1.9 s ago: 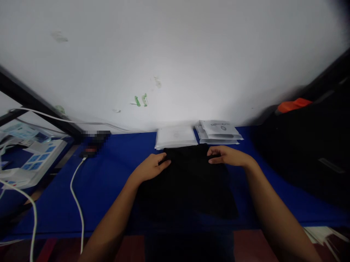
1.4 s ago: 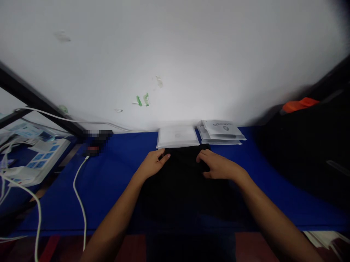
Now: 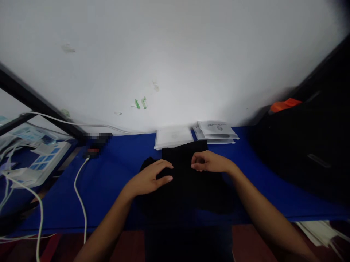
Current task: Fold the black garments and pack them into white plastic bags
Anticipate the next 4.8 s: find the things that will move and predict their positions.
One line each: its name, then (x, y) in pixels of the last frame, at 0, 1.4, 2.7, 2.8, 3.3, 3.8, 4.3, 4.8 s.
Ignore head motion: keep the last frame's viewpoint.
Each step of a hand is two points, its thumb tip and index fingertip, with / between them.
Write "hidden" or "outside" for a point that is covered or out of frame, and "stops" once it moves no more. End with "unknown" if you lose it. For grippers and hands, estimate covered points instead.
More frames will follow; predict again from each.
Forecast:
frosted white ROCKBROS zip bag: (217, 128) (205, 127) (193, 202) (192, 200) (169, 169) (185, 184) (187, 148) (178, 138)
left hand: (172, 179)/(175, 168) (186, 160)/(181, 149) (186, 162)/(179, 169) (184, 158)/(176, 166) (159, 141)/(155, 149) (177, 151)/(172, 159) (178, 161)/(180, 161) (175, 152)/(175, 155)
right hand: (191, 167)/(193, 166) (212, 137)/(212, 137) (183, 157)/(188, 166) (184, 157)/(191, 166) (191, 159)/(195, 164) (186, 177)/(183, 173) (196, 141)/(196, 141) (196, 145)/(195, 141)

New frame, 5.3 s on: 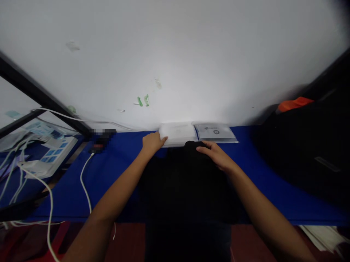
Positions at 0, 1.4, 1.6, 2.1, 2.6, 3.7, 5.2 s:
frosted white ROCKBROS zip bag: (216, 132) (216, 132) (216, 132) (216, 132) (216, 132) (216, 132) (196, 194)
black fabric garment: (191, 167) (190, 173) (190, 173) (189, 178) (186, 181) (188, 178) (188, 178)
left hand: (168, 137)/(161, 138) (148, 170)/(147, 171) (167, 187)/(174, 179) (164, 156)/(163, 161) (165, 154)/(163, 155) (152, 216)/(157, 208) (182, 158)/(178, 166)
right hand: (196, 148)/(194, 148) (215, 172)/(215, 159) (217, 188)/(205, 167) (212, 168)/(212, 165) (209, 155)/(207, 155) (217, 186)/(217, 184) unknown

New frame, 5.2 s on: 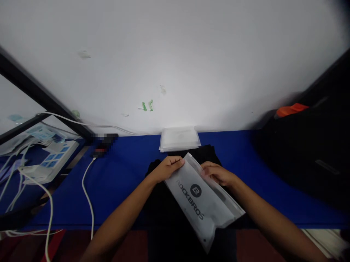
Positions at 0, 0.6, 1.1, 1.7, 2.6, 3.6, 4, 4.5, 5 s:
frosted white ROCKBROS zip bag: (201, 199) (195, 194) (182, 181) (169, 170) (185, 186) (193, 147) (182, 138) stops
black fabric garment: hidden hidden hidden hidden hidden (208, 158) (199, 173) (193, 176) (194, 181)
left hand: (186, 161)/(182, 170) (185, 161)/(177, 168) (173, 152)/(167, 160) (159, 145)/(156, 151) (177, 155)/(173, 163) (183, 152)/(182, 149) (171, 134)/(166, 128) (175, 138)/(182, 142) (176, 181)/(176, 175)

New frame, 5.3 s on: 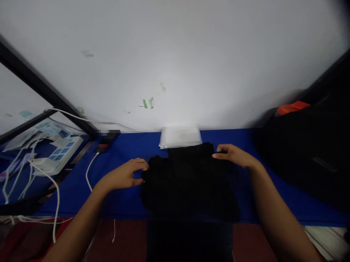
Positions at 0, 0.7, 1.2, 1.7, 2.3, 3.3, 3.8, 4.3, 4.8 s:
left hand: (142, 178)/(146, 176) (175, 160)/(173, 163) (172, 150)/(167, 152) (166, 166)/(167, 166) (170, 219)/(176, 201) (172, 202)/(169, 173) (190, 177)/(187, 157) (186, 178)/(182, 153) (187, 178)/(183, 153)
right hand: (212, 155)/(220, 157) (209, 169)/(205, 154) (212, 145)/(211, 139) (202, 163)/(204, 161) (212, 200)/(216, 200) (204, 195)/(218, 172) (196, 169)/(195, 153) (195, 164)/(204, 148) (194, 155)/(204, 149)

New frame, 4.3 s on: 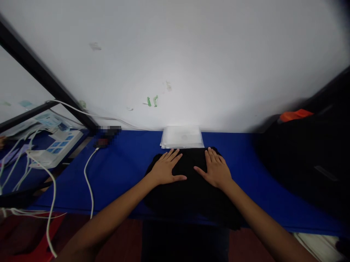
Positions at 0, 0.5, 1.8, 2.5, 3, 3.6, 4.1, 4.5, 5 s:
left hand: (186, 179)/(183, 154) (187, 179)/(184, 154) (184, 169)/(181, 152) (184, 169)/(178, 150) (183, 169)/(178, 151) (179, 183)/(178, 166) (156, 210)/(157, 212) (154, 188)/(157, 189) (173, 156)/(172, 150)
right hand: (195, 165)/(205, 150) (195, 156)/(205, 150) (196, 157)/(197, 148) (196, 157)/(197, 148) (196, 157)/(197, 148) (204, 166)/(203, 155) (229, 220)/(223, 212) (226, 214)/(221, 204) (216, 156)/(214, 147)

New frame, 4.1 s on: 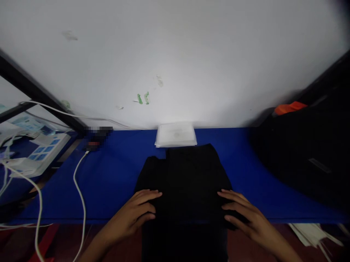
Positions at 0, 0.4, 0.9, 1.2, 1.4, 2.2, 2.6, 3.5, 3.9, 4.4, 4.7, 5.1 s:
black fabric garment: (189, 184) (188, 187) (189, 184) (189, 185) (191, 187) (190, 189) (188, 188) (190, 187) (194, 185) (203, 185) (199, 179) (200, 176)
left hand: (153, 214)/(154, 216) (149, 192)/(153, 192) (169, 156)/(168, 150) (171, 155)/(172, 154) (173, 172)/(174, 171) (152, 189)/(154, 189) (143, 183)/(141, 181) (161, 174)/(153, 172) (172, 165)/(167, 161) (196, 180)/(198, 175) (188, 160)/(190, 157) (170, 143)/(176, 143)
right hand: (227, 218)/(221, 210) (224, 212)/(219, 202) (213, 153)/(211, 144) (216, 152)/(213, 151) (224, 164)/(224, 164) (208, 159)/(210, 162) (212, 163)/(212, 163) (213, 162)/(214, 163) (213, 162)/(215, 163) (209, 180)/(207, 158) (207, 177)/(200, 171) (213, 177)/(208, 172)

